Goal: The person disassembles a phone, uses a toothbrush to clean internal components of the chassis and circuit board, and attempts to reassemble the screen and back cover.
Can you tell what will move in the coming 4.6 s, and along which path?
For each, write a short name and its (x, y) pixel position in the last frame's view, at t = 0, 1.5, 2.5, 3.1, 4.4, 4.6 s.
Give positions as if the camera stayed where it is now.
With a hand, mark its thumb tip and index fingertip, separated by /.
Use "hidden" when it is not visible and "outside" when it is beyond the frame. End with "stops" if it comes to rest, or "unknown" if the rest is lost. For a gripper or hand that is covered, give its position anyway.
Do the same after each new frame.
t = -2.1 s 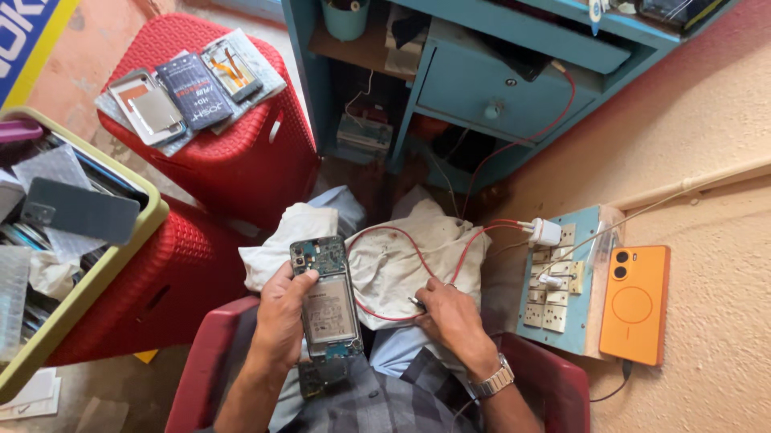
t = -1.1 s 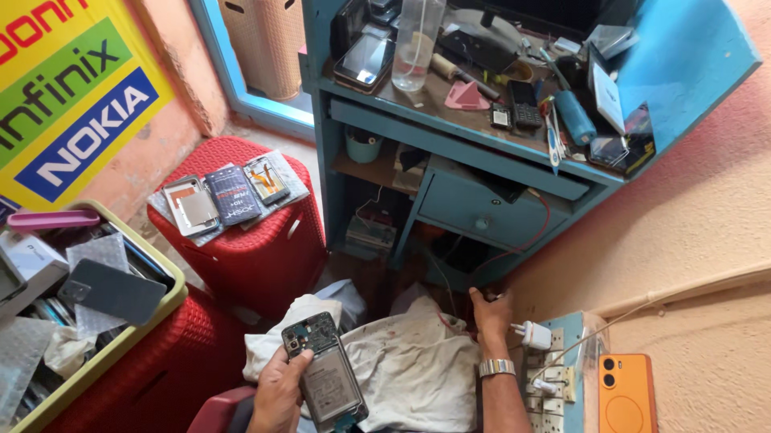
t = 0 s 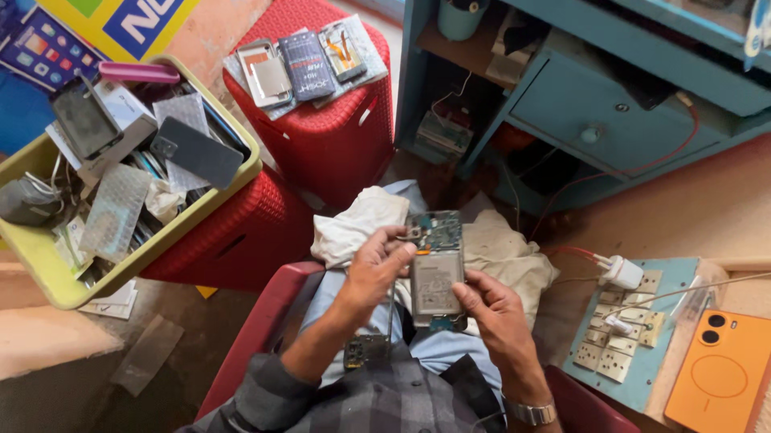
opened phone with exposed battery and circuit board: (436, 271) (463, 285) (450, 283) (443, 275) (499, 315) (499, 315)
black phone mid-frame: (371, 325) (371, 325) (384, 260) (406, 279) (399, 291) (397, 292)
left hand: (408, 245)/(411, 230) (391, 261)/(387, 232) (350, 210)/(400, 219) (390, 228)/(427, 238) (366, 232)/(417, 258) (364, 231)/(416, 259)
right hand: (460, 288)/(451, 273) (484, 287)/(471, 282) (471, 288)/(458, 279) (457, 289)/(451, 273) (500, 314)/(517, 299) (501, 312)/(520, 296)

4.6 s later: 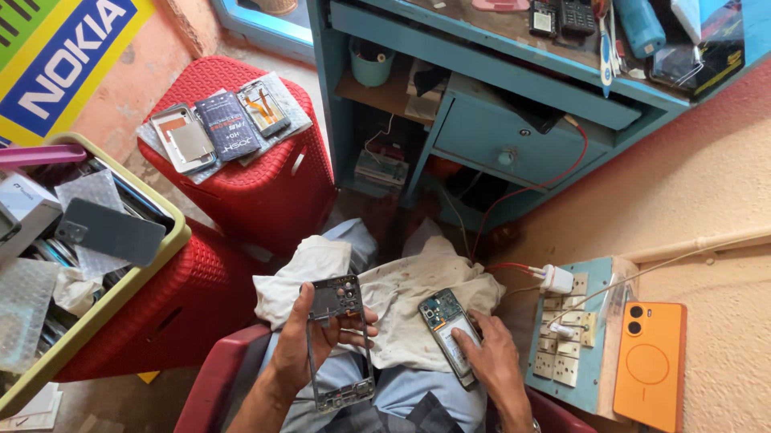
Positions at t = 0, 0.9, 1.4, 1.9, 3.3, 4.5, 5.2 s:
opened phone with exposed battery and circuit board: (453, 336) (435, 335) stops
black phone mid-frame: (339, 344) (337, 351) (341, 353) (345, 350) (337, 336) (332, 328) (330, 319)
blue and white toothbrush: (604, 48) (604, 48) (614, 35) (623, 37) (636, 46) (368, 318) (368, 316)
left hand: (302, 283)/(360, 299) (301, 290)/(359, 307) (333, 311)/(362, 310) (336, 314)/(355, 302) (332, 306)/(344, 289) (326, 299)/(336, 287) (323, 290)/(333, 277)
right hand: (457, 331)/(473, 310) (604, 123)/(609, 123) (634, 67)/(631, 72) (634, 69)/(626, 71) (673, 85)/(672, 79) (414, 339)/(409, 316) (415, 339)/(412, 316)

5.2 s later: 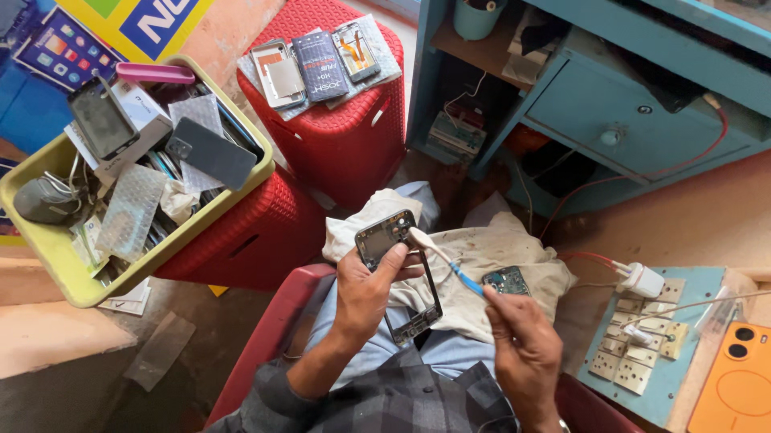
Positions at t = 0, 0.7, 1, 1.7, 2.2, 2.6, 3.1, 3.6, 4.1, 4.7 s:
black phone mid-frame: (399, 277) (397, 279) (396, 278) (400, 277) (404, 279) (405, 279) (415, 283) stops
blue and white toothbrush: (460, 272) (454, 275) (456, 270) (520, 280) (465, 277) (440, 281) (445, 280) (439, 284) (461, 282) (448, 288)
left hand: (400, 246)/(411, 236) (401, 249)/(410, 239) (399, 249)/(408, 238) (397, 243)/(409, 232) (406, 250)/(416, 237) (407, 253)/(420, 243) (397, 251)/(420, 241) (390, 247)/(419, 238) (384, 238)/(416, 233) (390, 247)/(421, 242)
right hand: (486, 312)/(488, 288) (480, 311)/(481, 287) (480, 310)/(479, 287) (507, 322)/(495, 288) (468, 309)/(470, 272) (455, 306)/(450, 276) (458, 310)/(453, 281) (456, 314)/(448, 284) (467, 310)/(468, 272) (459, 317)/(457, 278)

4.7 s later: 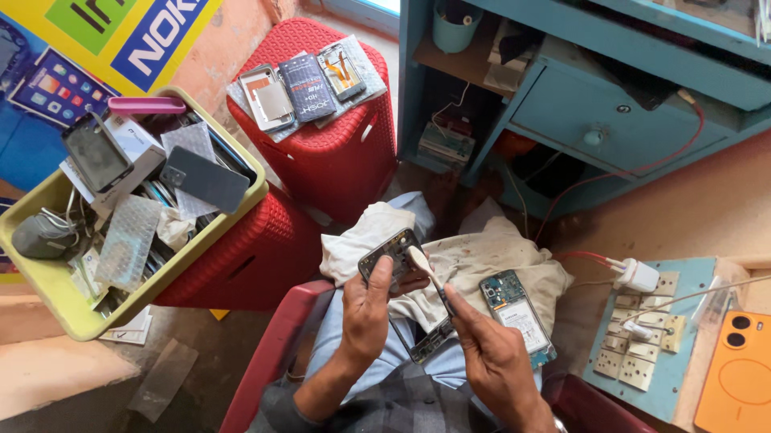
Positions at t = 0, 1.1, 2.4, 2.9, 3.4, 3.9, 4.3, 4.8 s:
black phone mid-frame: (407, 295) (403, 295) (401, 294) (405, 298) (409, 309) (409, 313) (407, 301) (403, 302)
blue and white toothbrush: (442, 296) (441, 295) (435, 297) (441, 295) (441, 303) (436, 309) (458, 292) (483, 285)
right hand: (455, 325)/(450, 286) (449, 322)/(444, 285) (446, 325)/(441, 290) (453, 324)/(448, 288) (454, 335)/(448, 300) (458, 339)/(448, 308) (468, 324)/(465, 289) (491, 327)/(482, 292)

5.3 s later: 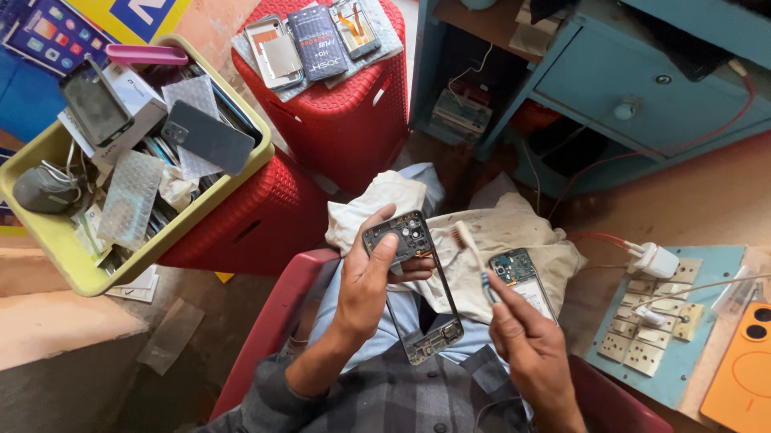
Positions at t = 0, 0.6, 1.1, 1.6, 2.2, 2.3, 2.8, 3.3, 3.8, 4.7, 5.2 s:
black phone mid-frame: (412, 287) (412, 284) (413, 282) (418, 278) (419, 278) (419, 278) (437, 267) (423, 256) (421, 255) (419, 257) (417, 262)
blue and white toothbrush: (484, 275) (455, 277) (461, 283) (462, 282) (460, 281) (461, 283) (504, 257) (501, 253) (499, 252) (491, 255) (493, 258)
left hand: (388, 236)/(396, 208) (398, 245)/(407, 216) (399, 246)/(408, 216) (402, 247)/(429, 242) (406, 250)/(430, 244) (407, 251)/(429, 243) (430, 274)/(440, 239) (437, 288)/(457, 261) (441, 290)/(461, 269) (438, 290)/(454, 270) (446, 304)/(460, 280)
right hand: (494, 311)/(488, 274) (464, 311)/(460, 278) (478, 315)/(464, 283) (479, 312)/(467, 279) (474, 310)/(467, 277) (475, 311)/(469, 277) (520, 286)/(489, 284) (490, 288)/(487, 302) (489, 290)/(480, 294) (486, 289)/(482, 301) (487, 292)/(480, 300)

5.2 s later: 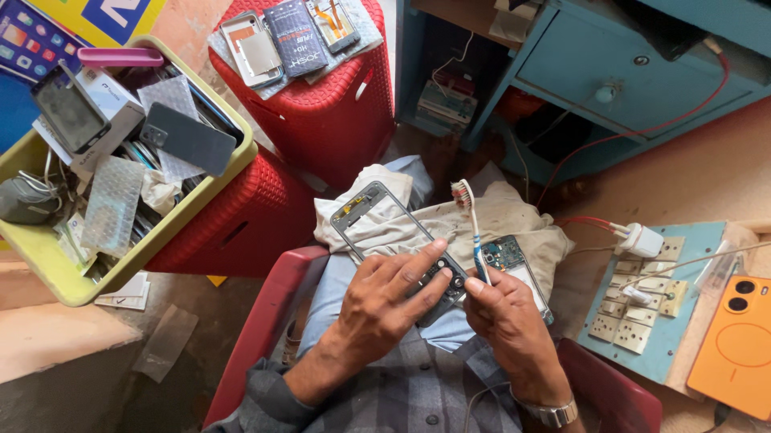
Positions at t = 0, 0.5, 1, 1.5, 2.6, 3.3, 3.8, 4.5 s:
black phone mid-frame: (401, 253) (402, 253) (398, 260) (401, 254) (380, 253) (368, 285) (416, 261) (428, 289)
blue and white toothbrush: (477, 245) (479, 246) (471, 246) (472, 247) (748, 121) outside outside outside
left hand: (430, 294)/(443, 269) (431, 292)/(444, 268) (432, 297)/(442, 274) (432, 298)/(446, 272) (366, 239)/(374, 221) (342, 260)/(358, 244) (397, 231)/(415, 208) (401, 232)/(437, 230)
right hand: (473, 279)/(467, 288) (472, 282)/(465, 285) (472, 278)/(477, 293) (464, 280)/(461, 288) (703, 163)/(706, 134) outside (553, 180)/(558, 158) (516, 287)/(527, 282)

